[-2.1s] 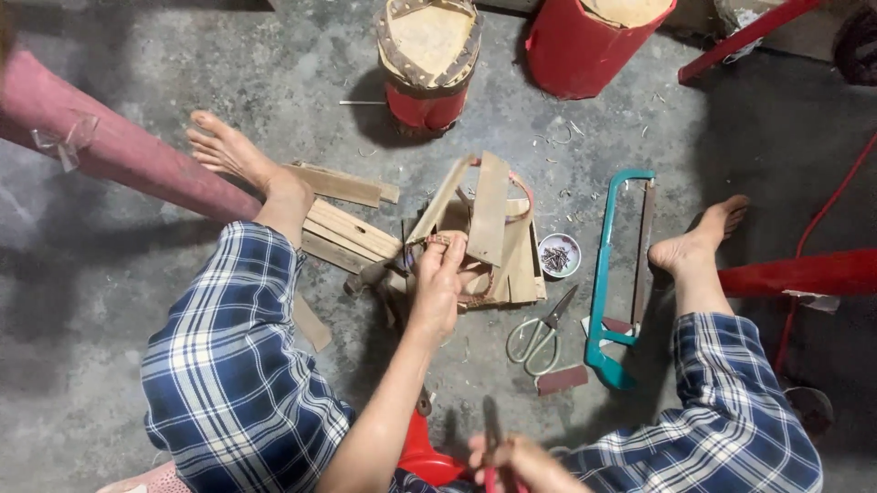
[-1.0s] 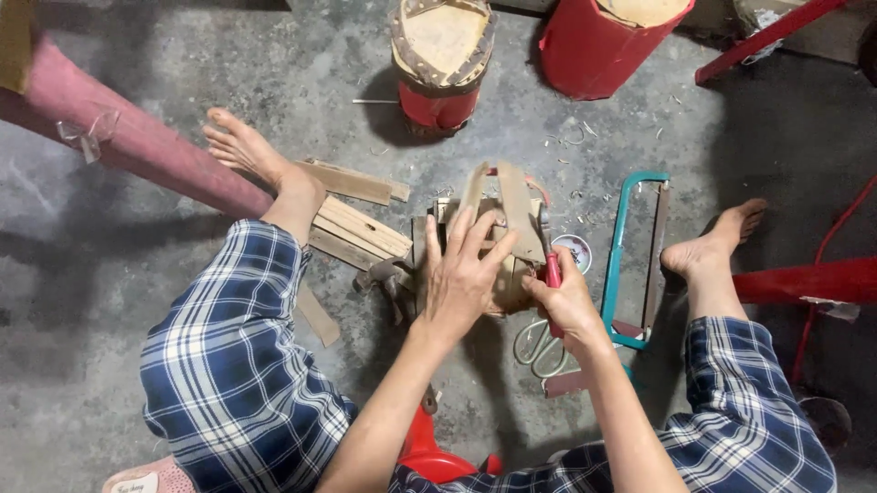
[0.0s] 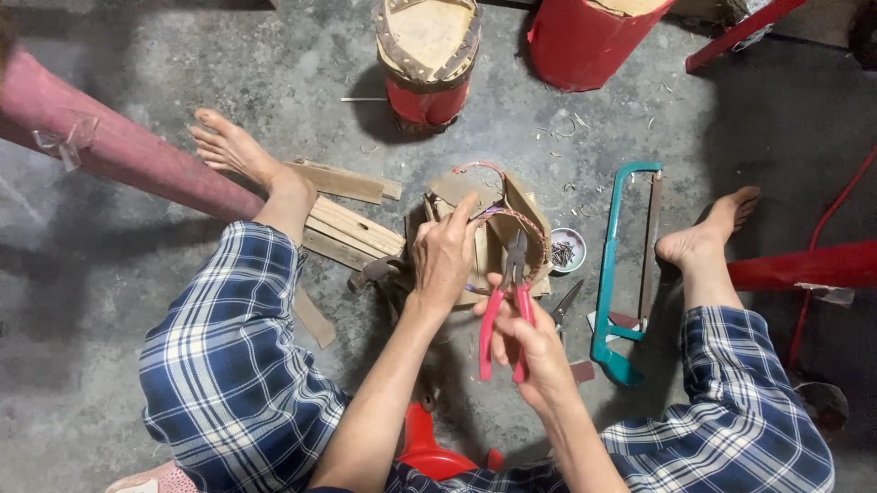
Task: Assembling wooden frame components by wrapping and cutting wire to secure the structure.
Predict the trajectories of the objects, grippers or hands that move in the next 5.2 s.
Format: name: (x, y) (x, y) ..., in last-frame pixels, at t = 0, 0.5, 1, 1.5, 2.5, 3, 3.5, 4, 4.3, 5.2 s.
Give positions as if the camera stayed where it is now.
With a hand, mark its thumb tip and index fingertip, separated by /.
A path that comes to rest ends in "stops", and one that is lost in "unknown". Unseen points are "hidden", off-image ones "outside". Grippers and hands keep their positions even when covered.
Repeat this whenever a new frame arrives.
red-handled cutting pliers: (510, 299) (513, 293) (509, 300) (574, 327) (569, 249) (565, 236) (563, 234) (554, 268) (551, 271) (581, 247)
wooden slat frame with two hoops: (491, 233) (494, 232) (489, 244) (485, 273) (496, 237) (493, 239) (492, 241) (482, 265) (479, 267) (508, 276)
left hand: (474, 222)/(473, 193) (503, 252)/(499, 212) (494, 263)/(488, 219) (450, 239)/(455, 216) (440, 226)/(434, 212) (469, 268)/(457, 254) (471, 276)/(465, 262) (446, 304)/(441, 287) (437, 306)/(430, 289) (477, 282)/(476, 251)
right hand: (502, 318)/(491, 277) (516, 293)/(528, 281) (501, 306)/(494, 284) (561, 344)/(548, 284) (558, 245)/(562, 227) (548, 233)/(552, 224) (548, 228)/(549, 223) (527, 267)/(537, 254) (524, 282)/(534, 256) (564, 241)/(573, 225)

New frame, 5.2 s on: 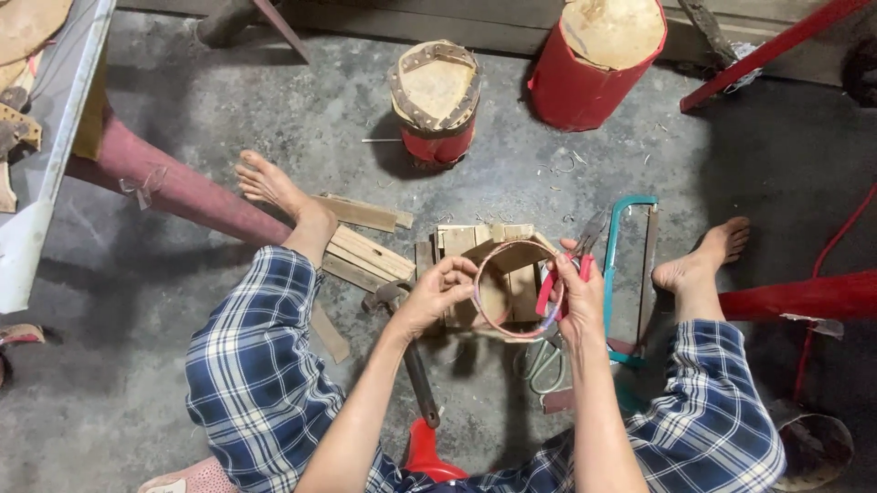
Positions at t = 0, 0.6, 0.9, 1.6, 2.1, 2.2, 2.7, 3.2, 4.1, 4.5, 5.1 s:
red-handled cutting pliers: (575, 260) (603, 272) (588, 287) (657, 301) (551, 323) (545, 317) (533, 323) (524, 328) (515, 344) stops
wooden slat frame with two hoops: (507, 285) (473, 360) (466, 369) (526, 318) (513, 266) (510, 263) (497, 254) (498, 229) (500, 263) (506, 264) (510, 256)
left hand: (477, 288)/(478, 262) (490, 290)/(498, 270) (490, 291)/(495, 272) (498, 320)/(515, 308) (500, 311)/(512, 300) (494, 305)/(504, 295) (473, 290)/(472, 276) (476, 287)/(477, 276) (493, 310)/(485, 305) (493, 317)/(488, 313) (489, 319)/(489, 317)
right hand: (559, 255)/(569, 241) (576, 270)/(600, 250) (611, 293)/(581, 250) (632, 327)/(632, 272) (523, 333)/(534, 310) (515, 315)/(521, 305) (516, 314)/(489, 300) (508, 338)/(509, 324) (503, 350)/(510, 332) (508, 353)/(511, 347) (499, 355)/(504, 357)

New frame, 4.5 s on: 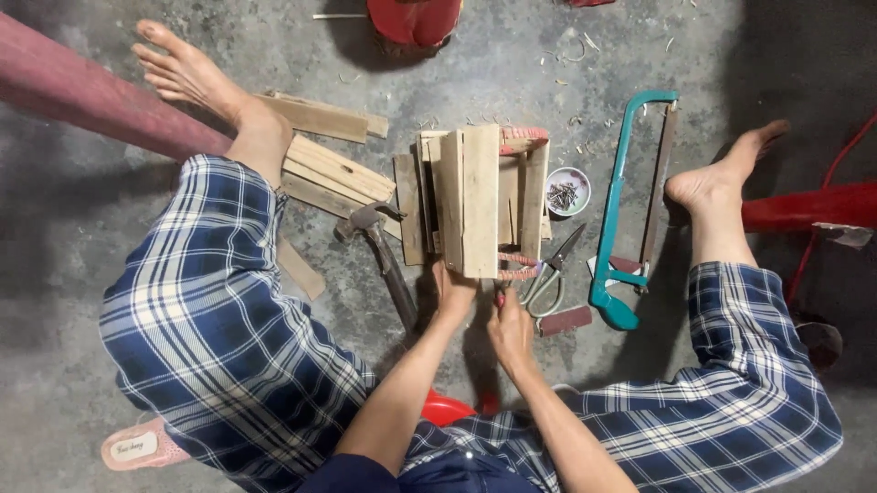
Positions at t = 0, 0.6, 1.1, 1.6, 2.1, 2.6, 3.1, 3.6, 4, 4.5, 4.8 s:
red-handled cutting pliers: (500, 294) (503, 293) (494, 307) (513, 291) (514, 293) (510, 297) (534, 282) (511, 301) (506, 298) (513, 293) (513, 294)
wooden slat frame with two hoops: (491, 203) (494, 193) (492, 194) (503, 195) (505, 196) (500, 194) (503, 170) (505, 195) (504, 190) stops
left hand: (476, 263)/(471, 259) (471, 266)/(471, 262) (479, 263)/(476, 262) (477, 274)/(457, 258) (479, 287)/(452, 257) (475, 268)/(461, 259) (481, 238)/(484, 252) (480, 253)/(479, 259) stops
right hand: (496, 305)/(498, 298) (485, 306)/(489, 307) (481, 319)/(478, 311) (517, 321)/(535, 278) (516, 299)/(536, 278) (509, 315)/(520, 304) (538, 312)/(545, 283) (504, 315)/(509, 307) (503, 311)/(506, 310) (505, 301)/(510, 297) (503, 299)/(508, 296)

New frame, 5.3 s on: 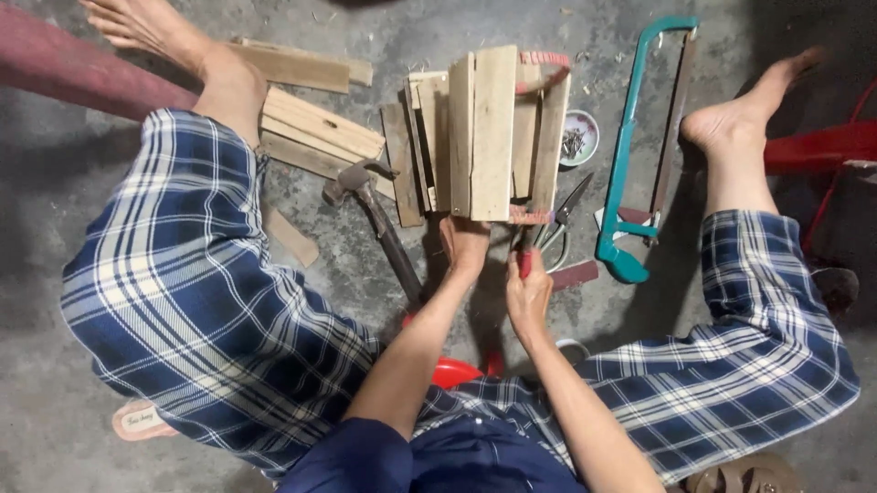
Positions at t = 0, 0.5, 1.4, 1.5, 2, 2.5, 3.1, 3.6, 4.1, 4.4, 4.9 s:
red-handled cutting pliers: (525, 257) (520, 257) (527, 241) (528, 241) (533, 236) (557, 227) (553, 223) (552, 218) (552, 213) (577, 227) (577, 175)
wooden slat frame with two hoops: (506, 137) (505, 136) (502, 105) (501, 102) (501, 96) (525, 98) (530, 104) stops
left hand: (477, 214)/(478, 217) (472, 213)/(472, 212) (491, 187)/(491, 198) (493, 184)/(493, 196) (486, 170)/(486, 177) (505, 172)/(501, 175) (512, 186)/(505, 198) (499, 196)/(501, 190) (502, 184)/(500, 184) (491, 158)/(494, 162) (483, 148)/(474, 160)
right hand: (513, 252)/(513, 258) (502, 272)/(508, 274) (518, 259)/(507, 254) (519, 260)/(506, 256) (518, 259)/(517, 264) (565, 256)/(578, 219) (566, 251)/(580, 208) (584, 249)/(579, 199) (586, 238)/(578, 206) (605, 250)/(599, 207) (626, 181)/(600, 141)

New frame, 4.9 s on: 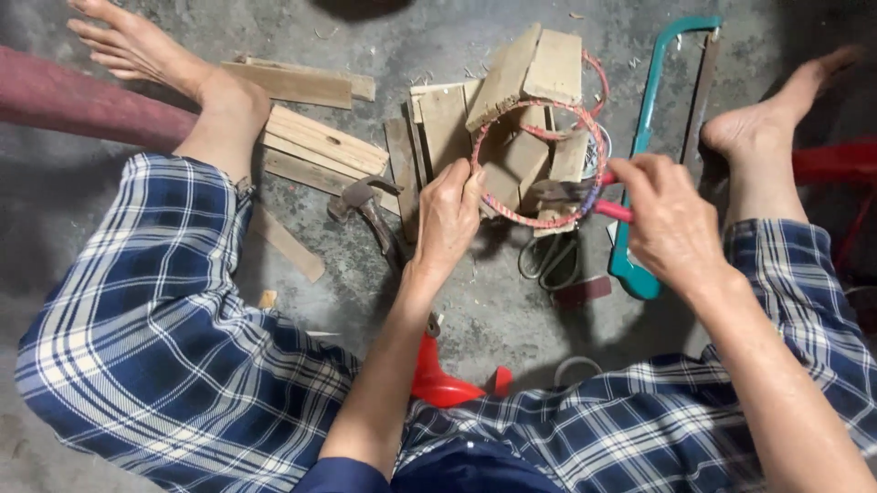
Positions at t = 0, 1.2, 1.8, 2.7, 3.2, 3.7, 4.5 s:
red-handled cutting pliers: (586, 197) (540, 199) (535, 208) (534, 207) (533, 209) (669, 190) (593, 265)
wooden slat frame with two hoops: (539, 126) (537, 126) (541, 131) (539, 130) (538, 132) (529, 110) (515, 139)
left hand: (481, 173)/(473, 186) (476, 168)/(474, 179) (476, 168)/(471, 177) (478, 172)/(474, 183) (474, 174)/(468, 181) (486, 157)/(485, 172) (508, 178)/(506, 180)
right hand: (642, 205)/(612, 161) (596, 199)/(560, 169) (566, 217)/(559, 196) (588, 214)/(557, 186) (576, 205)/(568, 185) (640, 219)/(640, 195) (570, 281)/(568, 271)

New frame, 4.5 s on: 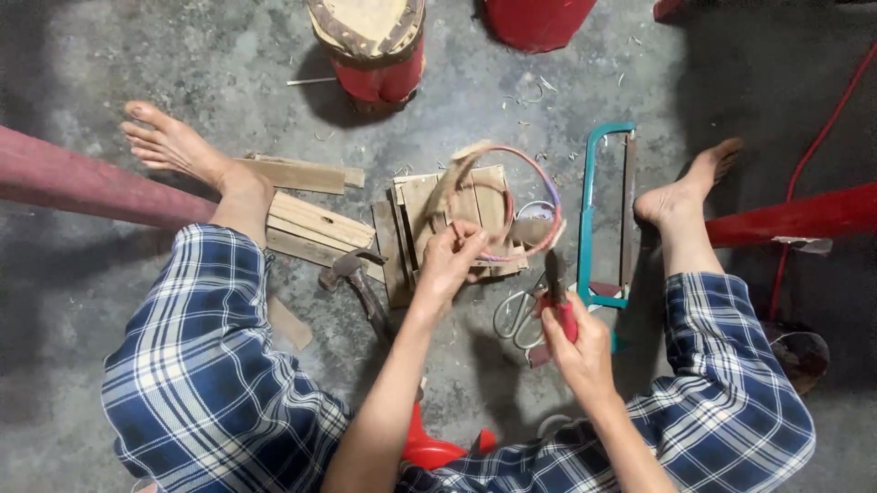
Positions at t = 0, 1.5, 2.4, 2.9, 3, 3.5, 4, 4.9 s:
red-handled cutting pliers: (559, 301) (493, 270) (489, 300) (491, 293) (493, 291) (493, 287) (494, 291) (504, 287)
wooden slat frame with two hoops: (491, 205) (422, 227) (420, 214) (416, 210) (417, 209) (420, 207) (420, 212) (426, 214)
left hand: (487, 235)/(486, 237) (477, 294)/(456, 266) (477, 263)/(465, 251) (475, 255)/(465, 243) (474, 256)/(464, 245) (490, 258)/(470, 242) (485, 251)/(479, 246) (483, 253)/(489, 249)
right hand: (542, 315)/(540, 308) (473, 277)/(478, 270) (484, 335)/(499, 290) (487, 324)/(510, 278) (493, 323)/(516, 277) (495, 312)/(512, 272) (496, 302)/(503, 298) (504, 311)/(510, 305)

